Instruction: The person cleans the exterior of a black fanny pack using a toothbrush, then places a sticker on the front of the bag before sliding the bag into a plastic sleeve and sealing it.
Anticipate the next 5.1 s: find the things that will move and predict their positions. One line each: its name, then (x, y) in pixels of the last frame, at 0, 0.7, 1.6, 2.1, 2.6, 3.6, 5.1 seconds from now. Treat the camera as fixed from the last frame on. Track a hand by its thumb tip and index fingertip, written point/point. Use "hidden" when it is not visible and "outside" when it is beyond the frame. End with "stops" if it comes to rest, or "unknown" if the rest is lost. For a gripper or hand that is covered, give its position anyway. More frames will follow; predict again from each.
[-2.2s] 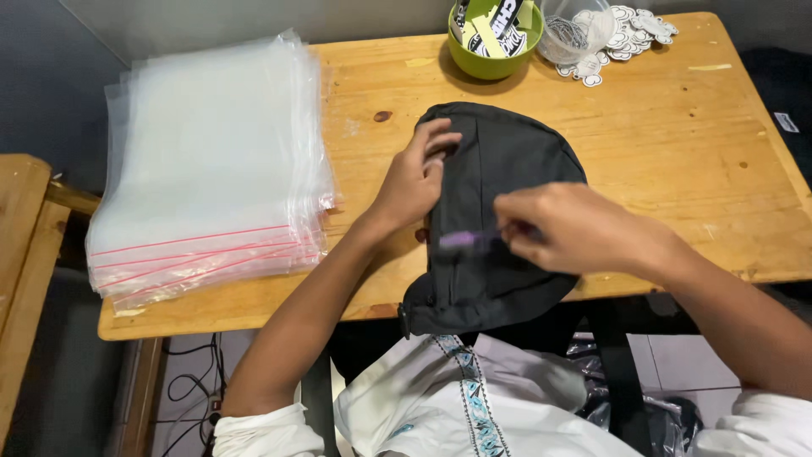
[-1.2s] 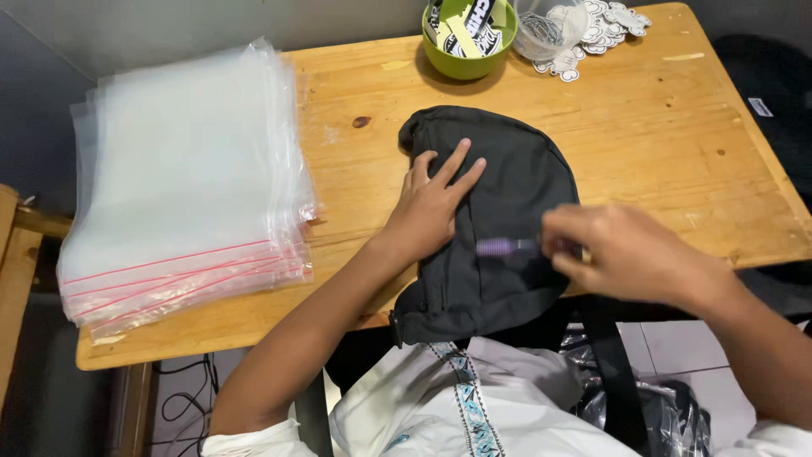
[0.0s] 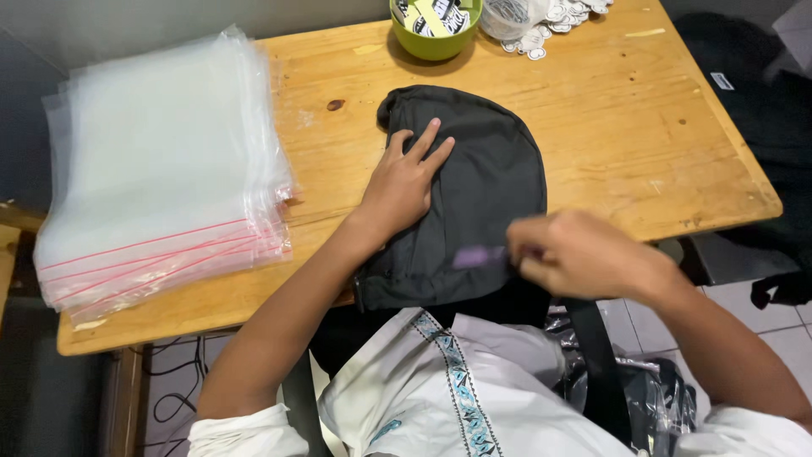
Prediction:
black fanny pack: (459, 197) (463, 202) (454, 204) (466, 198) (440, 128) (414, 163) (405, 167)
purple toothbrush: (510, 254) (591, 180) (519, 186) (402, 195) (505, 51) (593, 119) (600, 123)
left hand: (422, 177)/(450, 144) (408, 187)/(447, 141) (416, 165)/(435, 119) (314, 101)/(322, 93) (309, 126)/(315, 113) (509, 221)/(518, 210) (492, 217)/(493, 225)
right hand: (524, 264)/(515, 256) (608, 191)/(615, 189) (509, 205)/(523, 197) (389, 210)/(422, 203) (480, 90)/(495, 104) (591, 125)/(599, 107) (509, 218)/(504, 208)

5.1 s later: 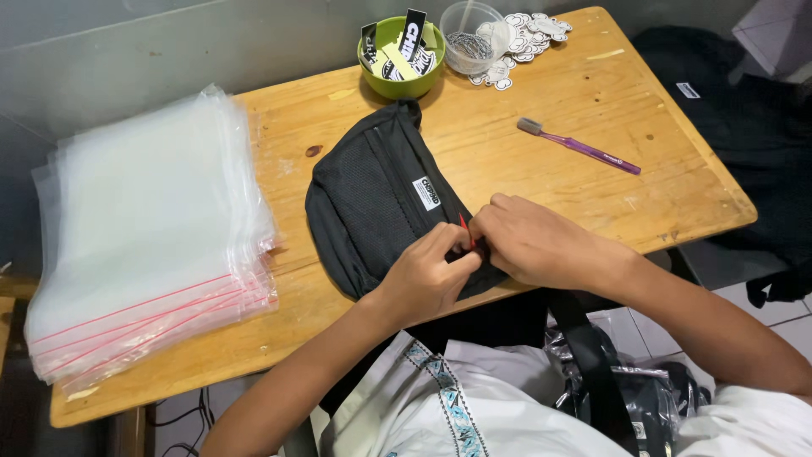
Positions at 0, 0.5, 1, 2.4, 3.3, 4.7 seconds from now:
black fanny pack: (387, 206) (384, 206) (384, 206) (398, 220) stops
skull-and-crossbones tag: hidden hidden hidden hidden (558, 26) (400, 185)
left hand: (472, 256)/(474, 263) (474, 255)/(477, 259) (480, 260)/(485, 250) (455, 72)/(458, 69) (504, 71)/(510, 63) (401, 177)/(387, 151)
right hand: (491, 251)/(484, 242) (504, 247)/(500, 245) (486, 220)/(482, 212) (466, 4)/(470, 8) (556, 36)/(563, 20) (435, 155)/(427, 147)

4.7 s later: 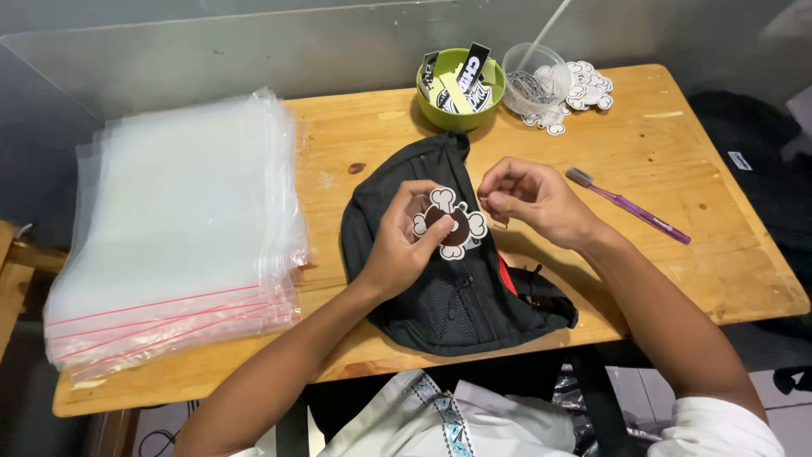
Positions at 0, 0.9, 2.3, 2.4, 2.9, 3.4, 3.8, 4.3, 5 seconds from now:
black fanny pack: (438, 260) (438, 260) (438, 260) (438, 260) (427, 247) stops
skull-and-crossbones tag: (449, 225) (472, 244) (488, 302) (493, 309) (503, 322) (522, 324) (528, 323) (488, 304) (489, 326)
metal safety pin: (492, 212) (478, 220) (512, 257) (514, 269) (505, 293) (516, 288) hidden hidden hidden
left hand: (452, 218)/(441, 189) (465, 229)/(463, 194) (468, 254)/(485, 234) (472, 265)/(489, 246) (473, 287)/(493, 259) (509, 296)/(507, 278) (520, 289)/(513, 285) (536, 289)/(537, 274) (526, 295)/(528, 296)
right hand: (489, 199)/(482, 189) (481, 221)/(475, 196) (535, 243)/(533, 243) (541, 258)/(539, 255) (526, 288)/(524, 280) (524, 285)/(525, 274) (550, 290)/(549, 278) (545, 280)/(544, 279) (550, 295)/(550, 293)

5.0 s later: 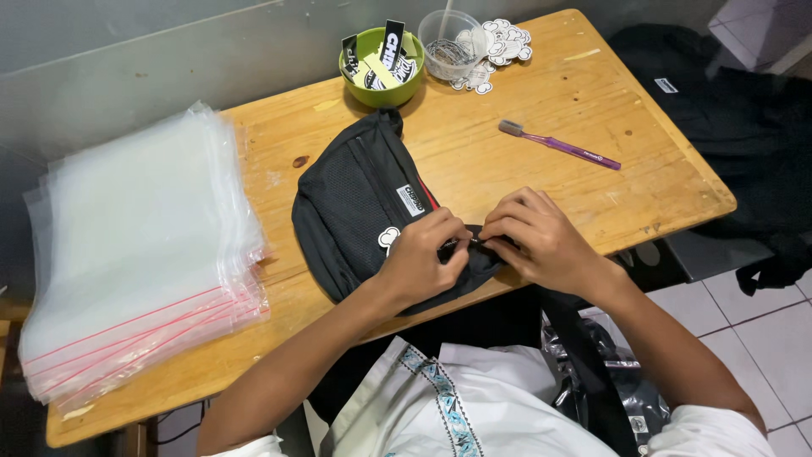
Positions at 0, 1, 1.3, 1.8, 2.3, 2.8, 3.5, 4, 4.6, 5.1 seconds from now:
left hand: (465, 244)/(466, 245) (469, 243)/(470, 246) (469, 243)/(467, 247) (450, 218)/(467, 221) (425, 206)/(453, 198) (437, 221)/(453, 214) (452, 240)/(451, 240) (459, 242)/(456, 244) (458, 243)/(452, 246) (460, 243)/(459, 244)
right hand: (485, 239)/(483, 237) (485, 238)/(490, 235) (479, 252)/(486, 244) (472, 243)/(478, 251) (445, 241)/(441, 242) (438, 241)/(441, 239) (465, 237)/(452, 223) (466, 233)/(461, 227) (459, 243)/(455, 239) (464, 239)/(461, 230)

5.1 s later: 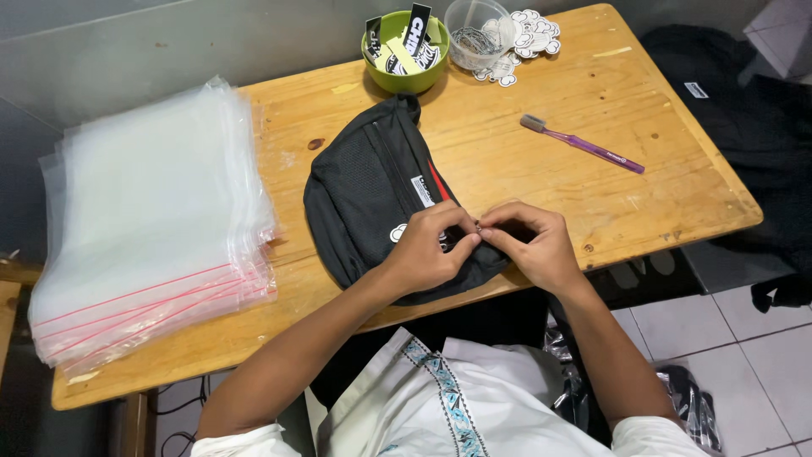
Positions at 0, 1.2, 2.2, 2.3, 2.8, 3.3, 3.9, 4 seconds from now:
left hand: (476, 237)/(475, 237) (470, 236)/(471, 237) (477, 233)/(486, 232) (475, 230)/(479, 227) (467, 223)/(463, 227) (466, 222)/(461, 233) (471, 233)/(473, 231) (474, 232)/(472, 231)
right hand: (481, 233)/(479, 223) (478, 233)/(480, 215) (488, 231)/(483, 225) (485, 227)/(478, 224) (479, 229)/(482, 234) stops

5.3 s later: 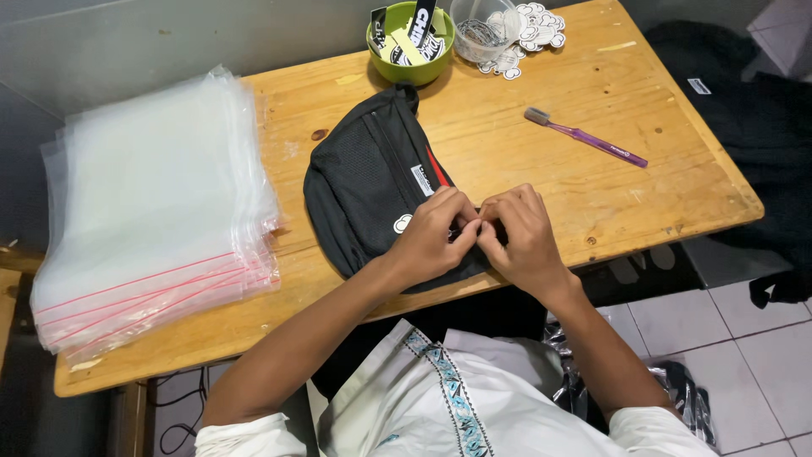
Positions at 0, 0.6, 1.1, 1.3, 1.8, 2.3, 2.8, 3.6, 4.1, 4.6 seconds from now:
black fanny pack: (386, 194) (386, 195) (386, 193) (385, 192) (382, 195) (387, 208) (424, 196) (692, 134) (674, 149) (674, 149)
skull-and-crossbones tag: (405, 225) (405, 225) (405, 225) (405, 225) (405, 225) (405, 225) (350, 214) (660, 40) (632, 81) hidden
metal safety pin: hidden hidden hidden (476, 228) (458, 235) (458, 235) (361, 242) (646, 39) (610, 72) hidden
left hand: (477, 223)/(472, 223) (475, 220)/(470, 224) (477, 222)/(470, 225) (472, 220)/(464, 225) (451, 220)/(460, 218) (446, 312)/(444, 274) (347, 271)/(322, 240) outside (463, 183)/(459, 159) (161, 286)/(157, 270)
right hand: (484, 219)/(486, 222) (484, 221)/(485, 221) (485, 223)/(487, 226) (488, 225)/(491, 229) (490, 205)/(492, 202) (362, 162)/(358, 119) (497, 164)/(544, 166) (738, 204)/(746, 192) (720, 202)/(765, 194) (290, 285)/(285, 257)

